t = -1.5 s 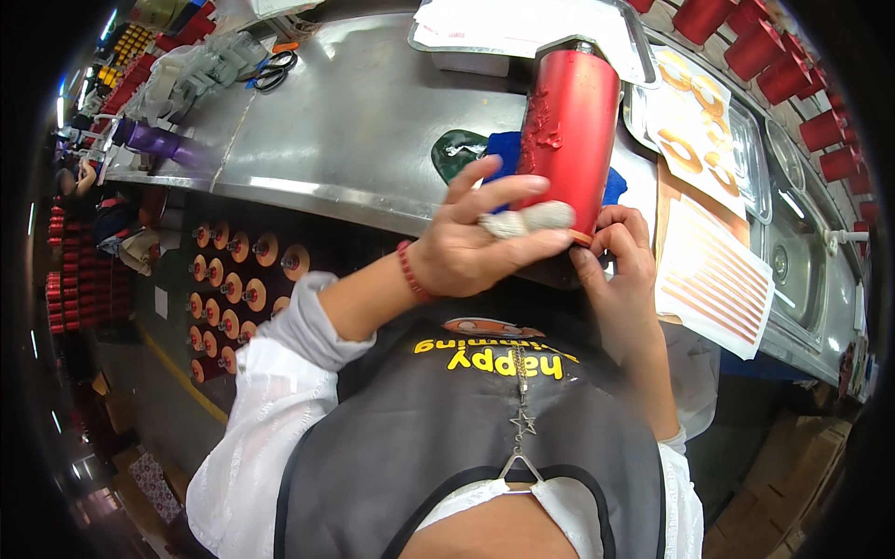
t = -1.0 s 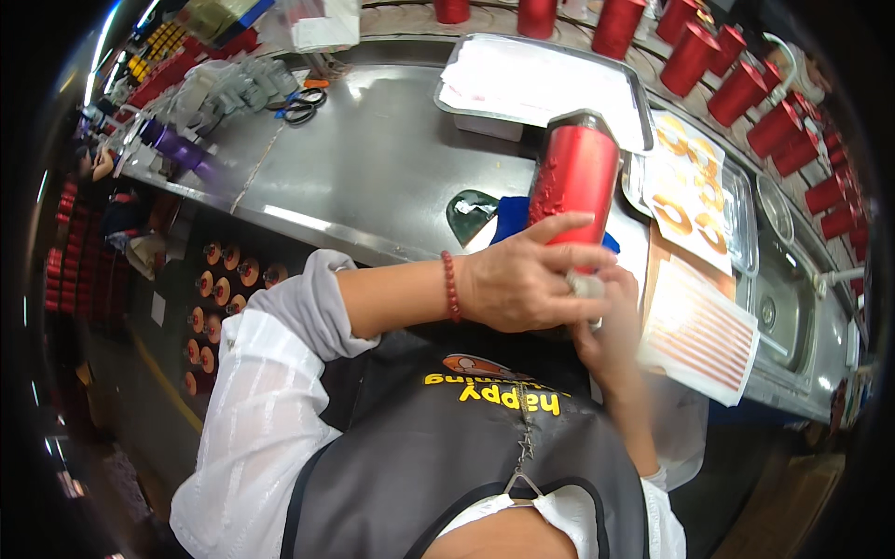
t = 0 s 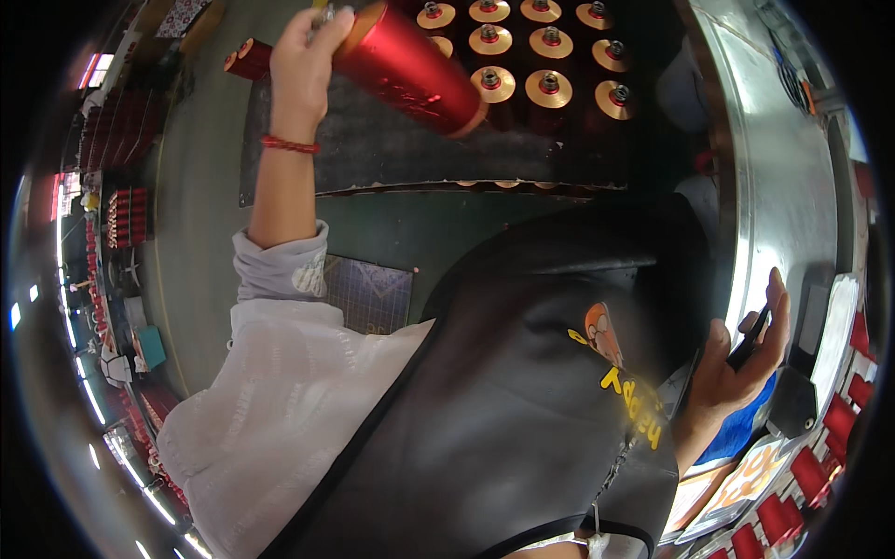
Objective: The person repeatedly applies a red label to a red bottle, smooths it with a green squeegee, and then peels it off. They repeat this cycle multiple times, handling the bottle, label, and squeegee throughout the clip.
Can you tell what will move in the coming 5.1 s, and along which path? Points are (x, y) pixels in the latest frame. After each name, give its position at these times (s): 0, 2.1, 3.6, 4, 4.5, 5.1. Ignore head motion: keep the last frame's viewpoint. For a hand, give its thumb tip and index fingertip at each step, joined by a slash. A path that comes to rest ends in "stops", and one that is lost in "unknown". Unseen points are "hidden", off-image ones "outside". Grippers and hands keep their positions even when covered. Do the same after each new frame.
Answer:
red bottle with gold trim: (406, 70) (451, 60) stops
red bottle: hidden (837, 444) (836, 330) stops
white paper cover sheet: (826, 328) (826, 328) (813, 329) (819, 330) (818, 349) (814, 393)
left hand: (351, 15)/(356, 8) (752, 359)/(760, 342) (837, 259)/(833, 262) (835, 282)/(831, 269) (833, 275)/(827, 265) unknown

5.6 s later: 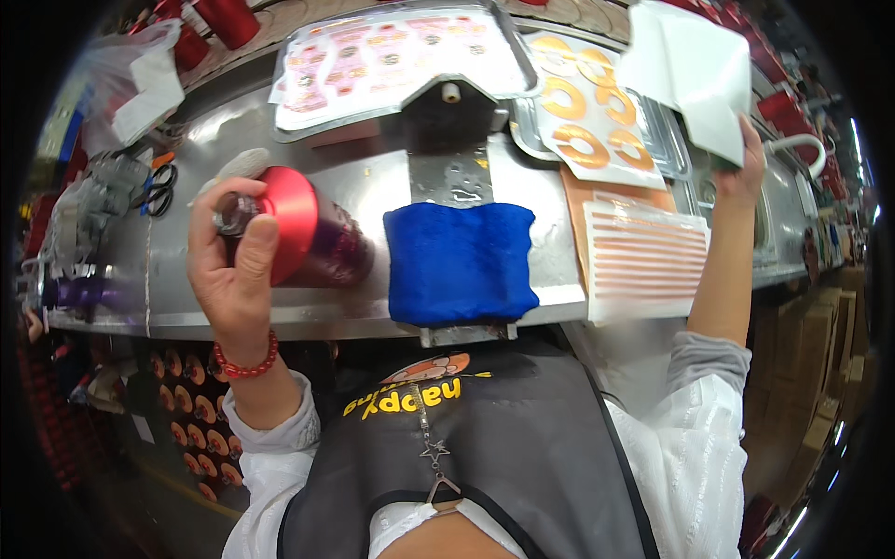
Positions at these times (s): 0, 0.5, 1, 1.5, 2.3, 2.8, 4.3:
red bottle: (296, 232) (309, 239) (310, 249) (299, 240) (298, 253) (318, 236) (277, 227)
gold ring label: hidden hidden hidden hidden (414, 75) (322, 132) (284, 214)
left hand: (266, 212)/(255, 187) (245, 221)/(244, 182) (253, 282)/(252, 227) (292, 258)/(283, 208) (312, 291)/(261, 193) (366, 280)/(270, 220) (256, 254)/(238, 205)
right hand: (743, 120)/(729, 105) (717, 364)/(711, 363) (609, 75)/(628, 67) (646, 68)/(654, 69) (447, 36)/(436, 48) (349, 114)/(342, 116) (319, 171)/(306, 158)

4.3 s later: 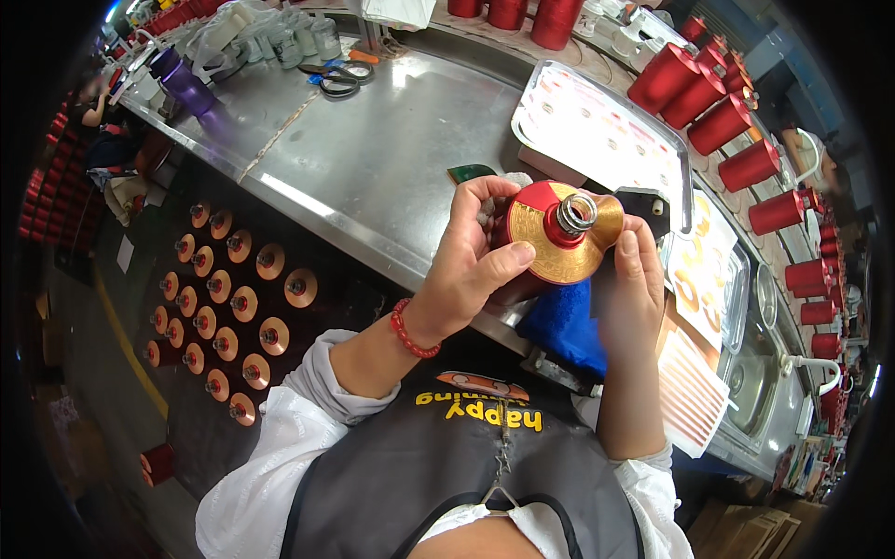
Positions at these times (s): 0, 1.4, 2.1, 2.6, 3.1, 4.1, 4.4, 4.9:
red bottle: (548, 240) (549, 237) (552, 230) (547, 226) (556, 215) (558, 210) stops
gold ring label: (565, 238) (565, 230) (565, 223) (567, 218) (571, 213) (568, 205) (569, 207) (571, 199)
left hand: (529, 249)/(514, 187) (533, 219)/(530, 173) (547, 225)/(535, 170) (534, 191)/(535, 161) (550, 272)/(566, 231) (553, 241)/(528, 193) (561, 229)/(529, 183) (560, 283)/(539, 245)
right hand: (621, 237)/(602, 211) (591, 233)/(594, 207) (588, 232)/(593, 198) (582, 230)/(590, 194) (580, 221)/(591, 194) (590, 208)/(591, 189) (595, 199)/(593, 193) (592, 198)/(586, 179)

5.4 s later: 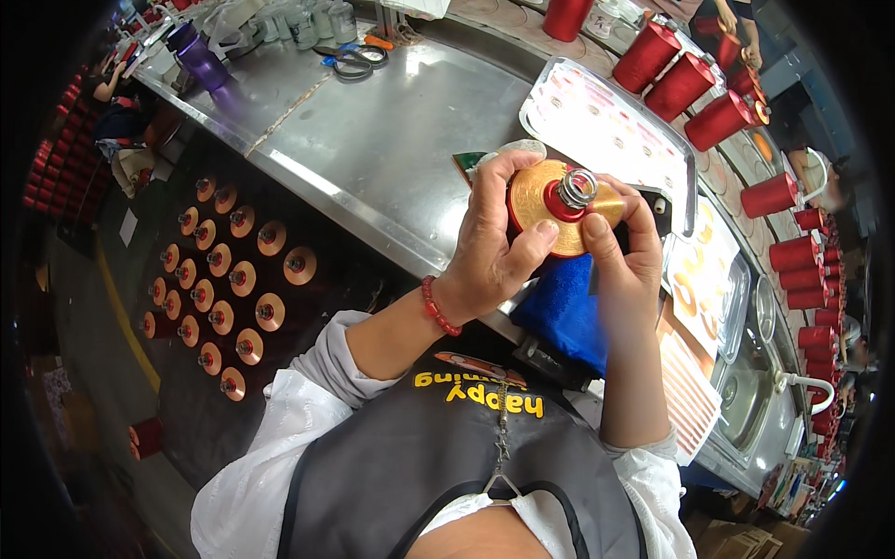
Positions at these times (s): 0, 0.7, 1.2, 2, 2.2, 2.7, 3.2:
red bottle: (552, 224) (552, 227) (560, 222) (566, 230) (566, 229) (574, 242) (579, 245)
gold ring label: (562, 211) (567, 212) (566, 209) (572, 218) (575, 219) (581, 231) (585, 234)
left hand: (544, 228)/(529, 162) (542, 213)/(552, 164) (562, 227)/(552, 163) (567, 239)/(558, 167) (564, 241)/(560, 167) (574, 254)/(570, 181) (578, 269)/(567, 190)
right hand: (587, 217)/(591, 204) (588, 222)/(594, 198) (599, 213)/(600, 198) (605, 223)/(610, 210) (598, 231)/(612, 213) (614, 232)/(610, 198) (614, 249)/(614, 202)

